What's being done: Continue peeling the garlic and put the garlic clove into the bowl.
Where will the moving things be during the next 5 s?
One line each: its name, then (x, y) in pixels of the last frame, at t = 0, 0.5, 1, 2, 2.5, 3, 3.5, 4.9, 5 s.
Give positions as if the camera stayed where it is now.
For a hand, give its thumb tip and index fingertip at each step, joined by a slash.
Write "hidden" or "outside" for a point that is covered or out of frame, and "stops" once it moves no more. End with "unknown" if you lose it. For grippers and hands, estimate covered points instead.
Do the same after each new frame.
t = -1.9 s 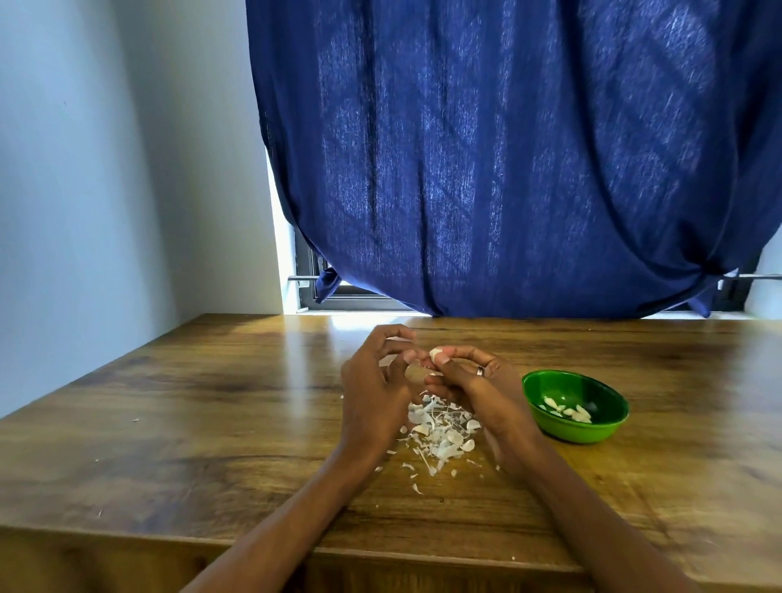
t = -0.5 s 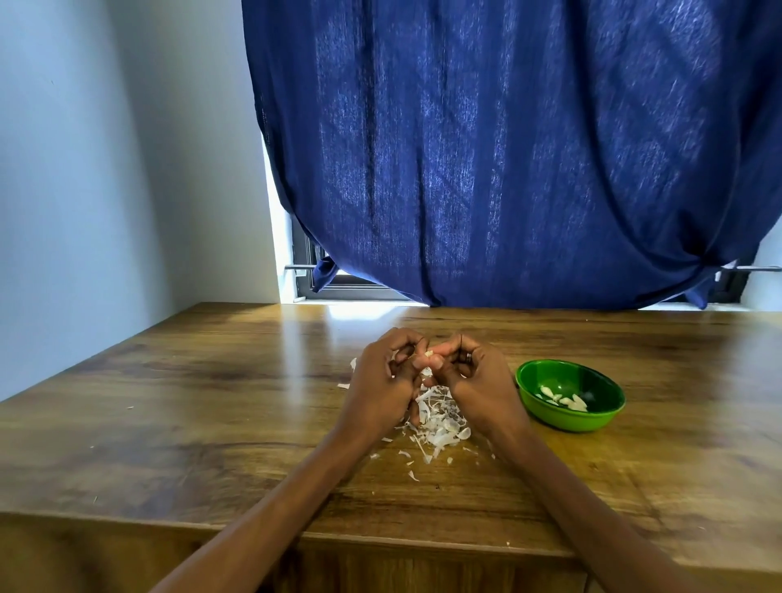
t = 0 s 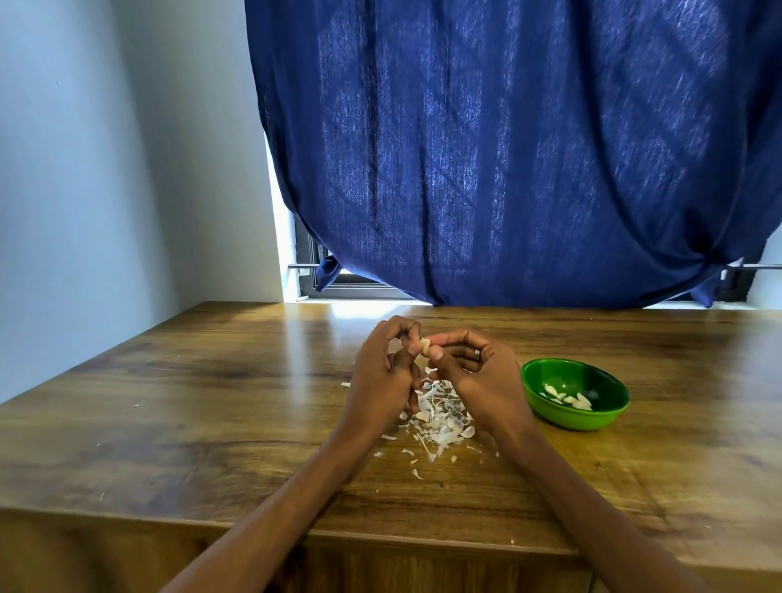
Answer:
garlic clove: (425, 346) (429, 343) (436, 342) (438, 337) (433, 347) (433, 355) (434, 355) (430, 341) (431, 341)
left hand: (415, 343)/(419, 345) (420, 340)/(422, 337) (433, 341)/(416, 327) (432, 343)/(430, 338) (430, 347)/(423, 346) (431, 355)/(426, 355) (430, 354)/(423, 351) (420, 342)/(417, 340) (421, 341)/(416, 339)
right hand: (427, 353)/(429, 343) (430, 349)/(428, 339) (434, 347)/(437, 335) (439, 344)/(441, 337) (432, 354)/(436, 342) (430, 361)/(433, 358) (429, 360)/(434, 358) (429, 353)/(429, 335) (434, 350)/(431, 336)

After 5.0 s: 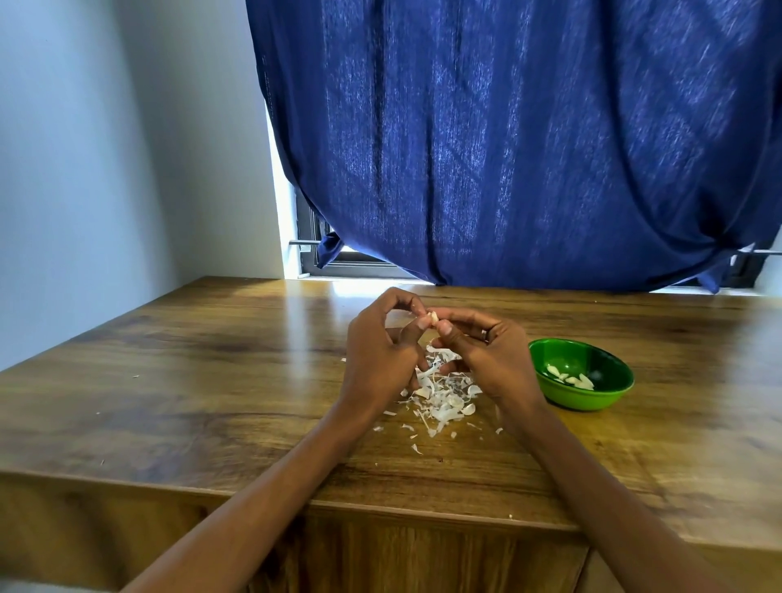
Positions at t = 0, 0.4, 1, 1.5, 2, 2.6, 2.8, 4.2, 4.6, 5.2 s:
left hand: (424, 318)/(418, 315) (430, 314)/(409, 297) (420, 315)/(428, 308) (437, 317)/(431, 313) (429, 316)/(426, 318) (430, 316)/(427, 317) (431, 315)/(427, 317) (433, 321)/(436, 312) (429, 317)/(430, 310) (434, 330)/(429, 321)
right hand: (437, 327)/(434, 312) (443, 322)/(442, 311) (446, 320)/(446, 310) (443, 322)/(446, 307) (442, 324)/(441, 314) (441, 324)/(437, 308) (444, 324)/(440, 307) (446, 314)/(445, 312) (440, 322)/(440, 311) (433, 338)/(433, 331)

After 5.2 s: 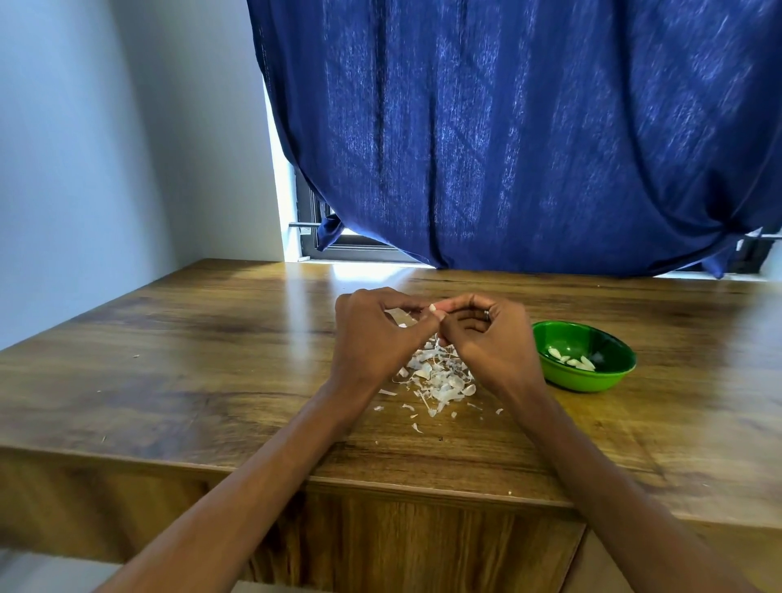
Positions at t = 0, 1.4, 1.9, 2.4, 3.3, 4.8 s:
garlic clove: (433, 308) (431, 311) (436, 304) (435, 303) (440, 301) (546, 322)
left hand: (436, 310)/(431, 302) (432, 314)/(426, 316) (428, 302)/(429, 309) (426, 304)/(429, 311) (426, 285)/(426, 298) (424, 298)/(429, 308)
right hand: (434, 318)/(435, 311) (433, 319)/(432, 313) (440, 311)/(443, 296) (435, 314)/(436, 299) (447, 309)/(444, 297) (547, 319)/(544, 315)

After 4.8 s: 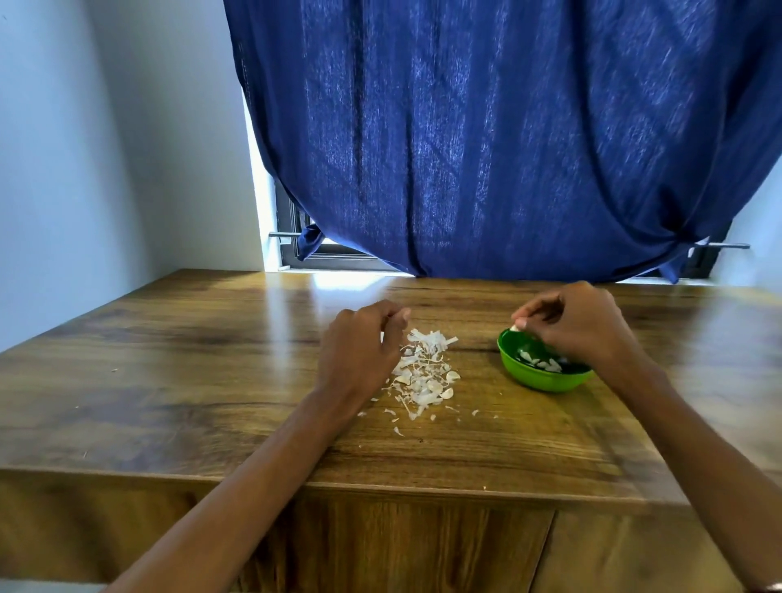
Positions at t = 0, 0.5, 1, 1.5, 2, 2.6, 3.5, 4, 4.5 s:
left hand: (403, 307)/(408, 316) (383, 293)/(388, 319) (352, 325)/(370, 298) (366, 310)/(378, 312) (395, 321)/(417, 308) (397, 316)/(404, 303) (409, 321)/(405, 318) (417, 323)/(412, 316) (397, 323)/(420, 312)
right hand: (517, 325)/(514, 321) (496, 314)/(489, 310) (396, 366)/(391, 362) (397, 370)/(390, 362) (414, 329)/(412, 318) (417, 328)/(407, 318) (424, 322)/(416, 320) (418, 328)/(415, 322) (414, 336)/(409, 333)

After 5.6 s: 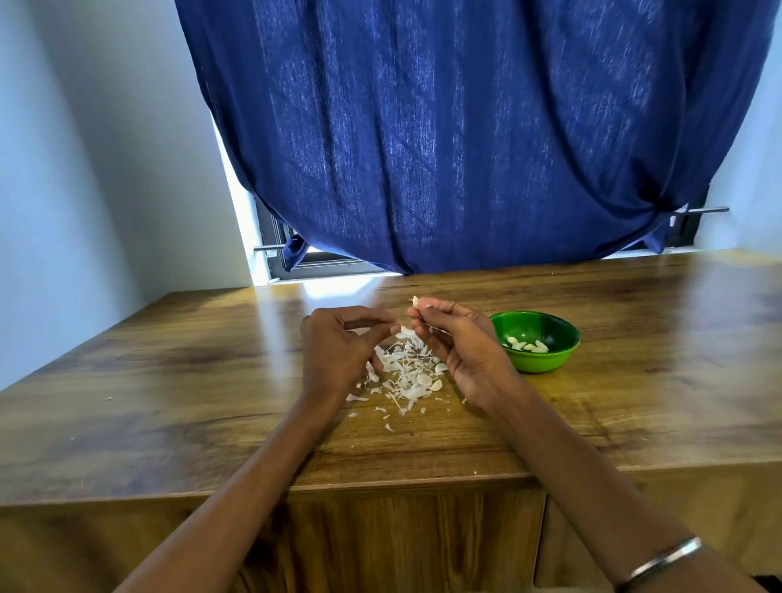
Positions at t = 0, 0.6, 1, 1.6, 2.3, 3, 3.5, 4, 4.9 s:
small garlic clove: (415, 302) (414, 307) (403, 316) (395, 319) (394, 316) (399, 320) (400, 329) (396, 327) (396, 311)
left hand: (397, 324)/(392, 320) (394, 321)/(384, 296) (393, 313)/(405, 307) (387, 313)/(388, 310) (386, 314)/(385, 314) (393, 318)/(392, 322) (397, 326)/(392, 330) (395, 329)/(395, 333) (392, 316)/(388, 313)
right hand: (417, 311)/(416, 303) (412, 314)/(405, 303) (402, 324)/(409, 313) (400, 336)/(396, 321) (406, 344)/(399, 313) (391, 322)/(401, 316) (394, 332)/(400, 327) (400, 332)/(400, 333) (397, 312)/(400, 310)

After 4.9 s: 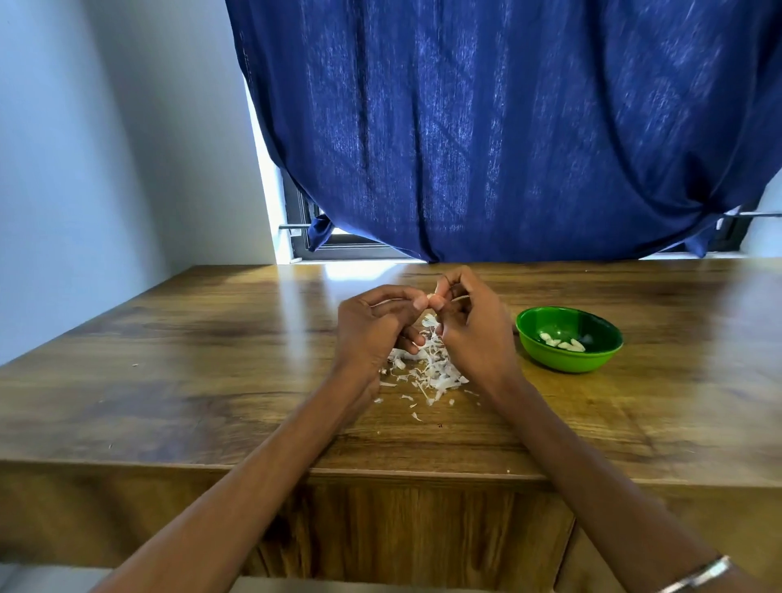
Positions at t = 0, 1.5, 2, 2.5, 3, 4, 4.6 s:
small garlic clove: (430, 297) (431, 297) (429, 301) (425, 295) (428, 297) (426, 299) (414, 286)
left hand: (425, 302)/(420, 299) (427, 296)/(424, 292) (424, 303)/(426, 296) (423, 300)/(421, 294) (422, 299)/(422, 294) (423, 301)/(426, 296) (408, 289)/(410, 286)

